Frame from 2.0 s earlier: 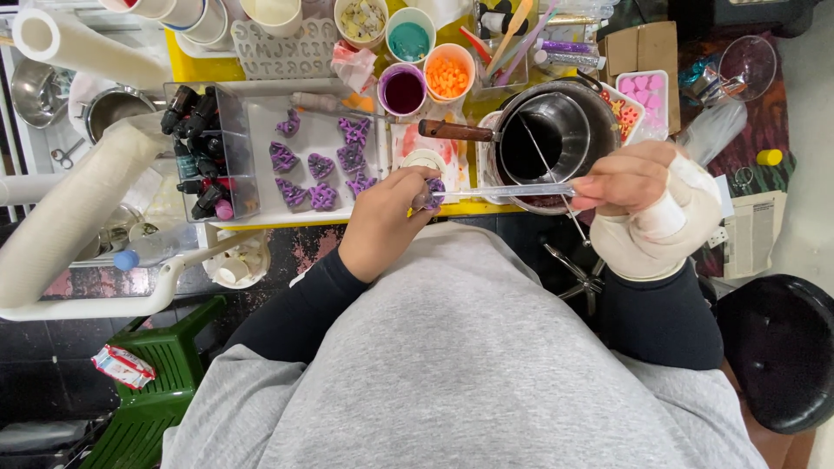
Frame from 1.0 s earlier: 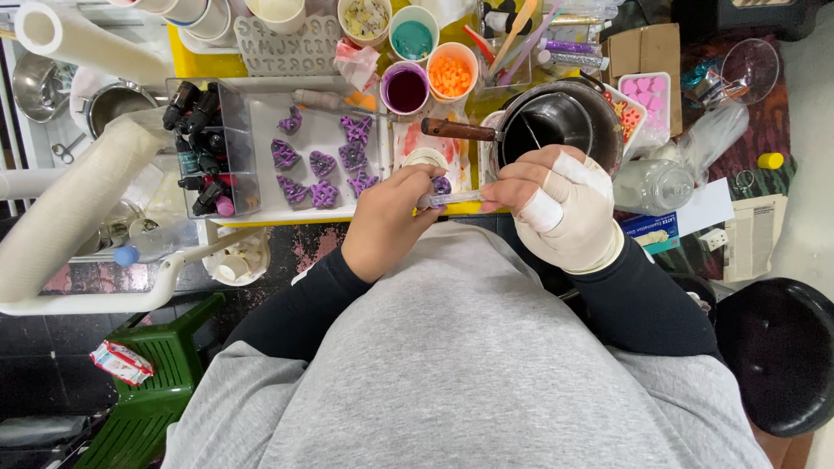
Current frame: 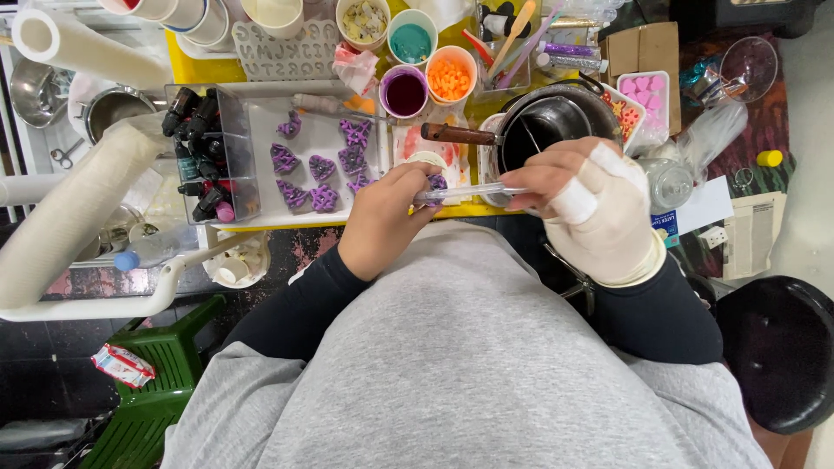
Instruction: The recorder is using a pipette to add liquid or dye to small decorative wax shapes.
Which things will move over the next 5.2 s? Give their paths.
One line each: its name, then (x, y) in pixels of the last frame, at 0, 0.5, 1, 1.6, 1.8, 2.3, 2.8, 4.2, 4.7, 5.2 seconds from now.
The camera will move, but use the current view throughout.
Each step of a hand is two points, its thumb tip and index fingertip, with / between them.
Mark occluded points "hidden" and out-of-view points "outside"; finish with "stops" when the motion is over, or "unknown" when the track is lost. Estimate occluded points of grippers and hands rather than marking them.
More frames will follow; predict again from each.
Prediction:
clear plastic pipette: (472, 191) (525, 180) (516, 183) (511, 191) (512, 193) (512, 195) (512, 196) (512, 186) (512, 181) (520, 192)
left hand: (437, 208)/(429, 184) (440, 202)/(412, 190) (445, 194)/(401, 185) (447, 192)/(411, 175) (449, 193)/(418, 171) (452, 190)/(412, 175) (444, 187)/(404, 179) (439, 195)/(402, 190) (437, 200)/(404, 191) (441, 202)/(406, 192)
right hand: (507, 200)/(509, 180) (582, 178)/(600, 174) (559, 187)/(579, 178) (564, 191)/(570, 194) (558, 186)/(568, 186) (544, 204)/(568, 201) (544, 205)/(569, 201) (551, 195)/(573, 198) stops

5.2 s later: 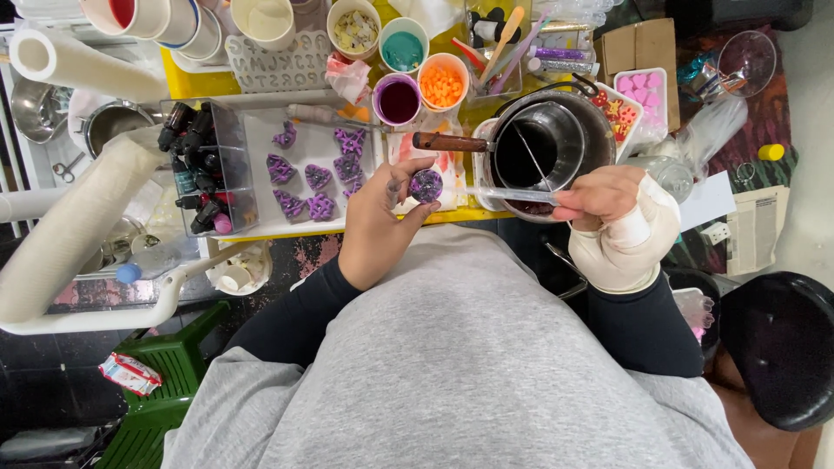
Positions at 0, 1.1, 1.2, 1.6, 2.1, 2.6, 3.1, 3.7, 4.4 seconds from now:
clear plastic pipette: (511, 194) (539, 187) (534, 192) (521, 193) (514, 190) (510, 193) (506, 190) (505, 195) (496, 203)
small clear vial: (394, 189) (395, 193) (396, 196) (398, 199) (395, 199) (397, 200) (391, 198) (394, 200) (410, 209)
left hand: (435, 205)/(400, 196) (440, 212)/(404, 199) (444, 214)/(406, 200) (444, 214)/(412, 194) (440, 212)/(404, 198) (440, 213)/(404, 199) (436, 209)/(402, 195) (435, 209)/(402, 196) (428, 222)/(417, 191)
right hand: (540, 195)/(565, 198) (612, 194)/(589, 173) (596, 200)/(585, 177) (588, 198)/(573, 177) (567, 200)/(573, 193) (564, 194)/(565, 181) (559, 194)/(563, 184) (558, 193)/(562, 186) (546, 189)/(557, 183)

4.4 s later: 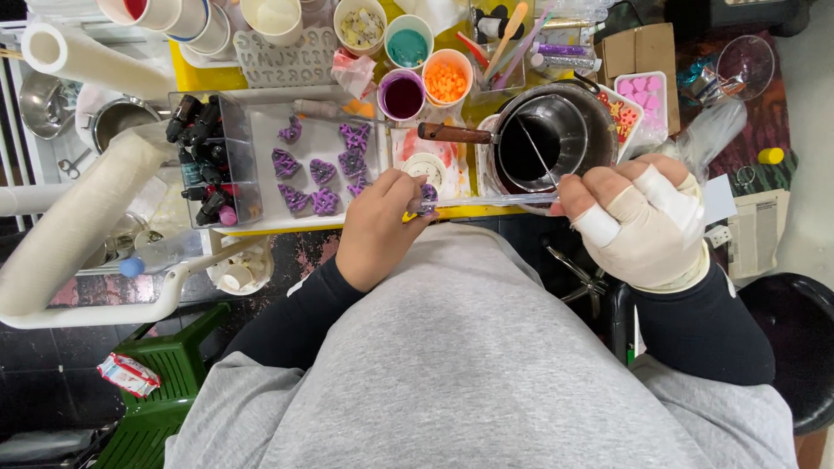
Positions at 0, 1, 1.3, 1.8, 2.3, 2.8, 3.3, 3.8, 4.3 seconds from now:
clear plastic pipette: (500, 201) (440, 198) (450, 195) (507, 180) (501, 181) (504, 183) (504, 184) (505, 183) (500, 191)
small clear vial: (413, 207) hidden hidden (391, 195) stops
left hand: (431, 221)/(420, 189) (429, 220)/(418, 185) (431, 218)/(420, 183) (433, 208)/(396, 195) (436, 205)/(401, 192) (438, 206)/(400, 195) (440, 206)/(405, 193) stops
right hand: (551, 187)/(562, 181) (499, 194)/(472, 167) (513, 191)/(486, 160) (563, 178)/(565, 152) (546, 179)/(547, 159) (565, 181)/(551, 168) (558, 181)/(553, 173) (556, 189)/(560, 173) (547, 193)/(550, 177)

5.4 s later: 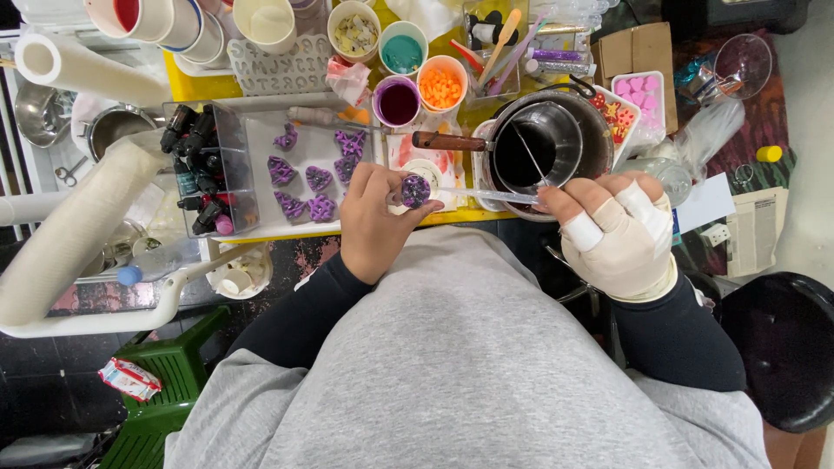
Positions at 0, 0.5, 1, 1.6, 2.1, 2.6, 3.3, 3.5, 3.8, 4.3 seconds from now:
clear plastic pipette: (495, 195) (491, 199) (486, 201) (509, 187) (496, 191) (479, 193) (462, 193) (466, 196) (445, 202) (424, 203)
left hand: (438, 206)/(404, 184) (436, 199)/(399, 181) (435, 198)/(396, 182) (435, 195)/(400, 182) (432, 204)/(403, 189) (433, 210)/(406, 198) (426, 208)/(400, 198) (423, 207)/(396, 201) (428, 214)/(407, 202) (432, 213)/(416, 188)
right hand: (544, 201)/(543, 192) (537, 207)/(537, 195) (536, 207)/(539, 190) (553, 198)/(558, 183) (555, 182)/(554, 171) (539, 180)/(533, 174) (540, 179)/(528, 171) (542, 182)/(531, 174) (512, 192)/(494, 182) (478, 203)/(452, 187)

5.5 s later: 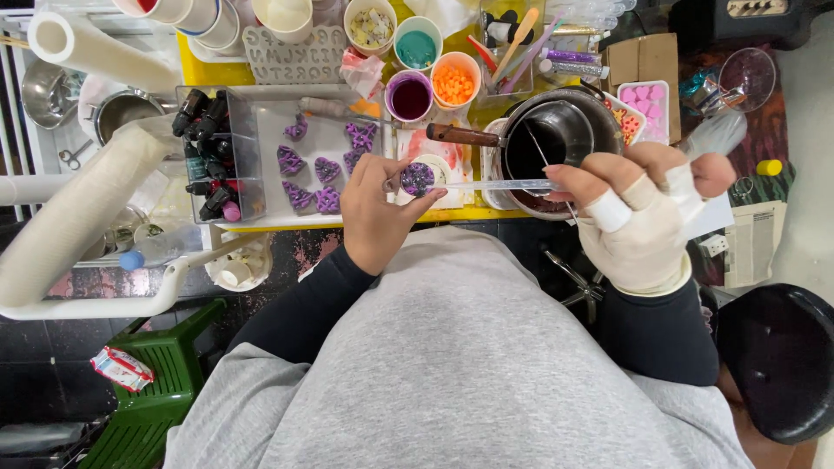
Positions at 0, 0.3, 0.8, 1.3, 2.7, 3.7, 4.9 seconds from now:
clear plastic pipette: (500, 185) (491, 189) (496, 186) (495, 188) (504, 180) (479, 194) (521, 183)
round purple wax shape: (417, 179) (418, 179) (420, 181) (420, 182) (418, 183) (409, 181) (326, 141)
left hand: (440, 190)/(405, 168) (440, 190)/(405, 165) (441, 191)/(407, 170) (440, 196)/(397, 189) (436, 195)/(399, 184) (430, 191)/(392, 182) (342, 150)/(320, 143)
right hand: (567, 180)/(560, 172) (561, 185)/(548, 176) (551, 193)/(549, 180) (552, 187)/(550, 177) (561, 187)/(553, 176) (545, 200)/(529, 186) (560, 186)/(574, 181)

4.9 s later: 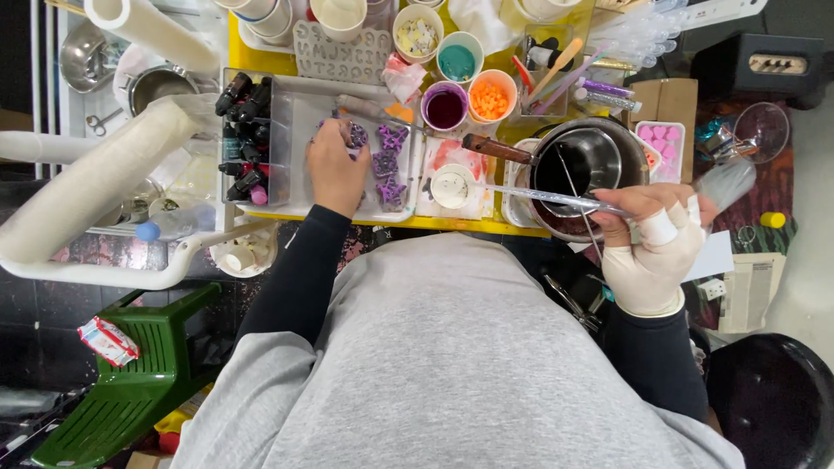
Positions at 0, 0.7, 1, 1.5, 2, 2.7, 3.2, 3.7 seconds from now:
clear plastic pipette: (547, 197) (563, 198) (541, 196) (537, 202) (511, 206) (484, 207) (491, 201) (520, 195)
left hand: (366, 147)/(346, 137) (385, 151)/(362, 136) (427, 204)/(419, 186) (441, 211)/(435, 189) (452, 216)/(449, 195) (452, 217)/(447, 199) (450, 212)/(443, 191) (431, 205)/(425, 187)
right hand: (585, 204)/(600, 201) (596, 209)/(609, 208) (583, 199)/(597, 198) (589, 203)/(603, 198) (592, 204)/(574, 198) (543, 208)/(535, 202) (553, 211)/(539, 193) (572, 201)/(573, 191)

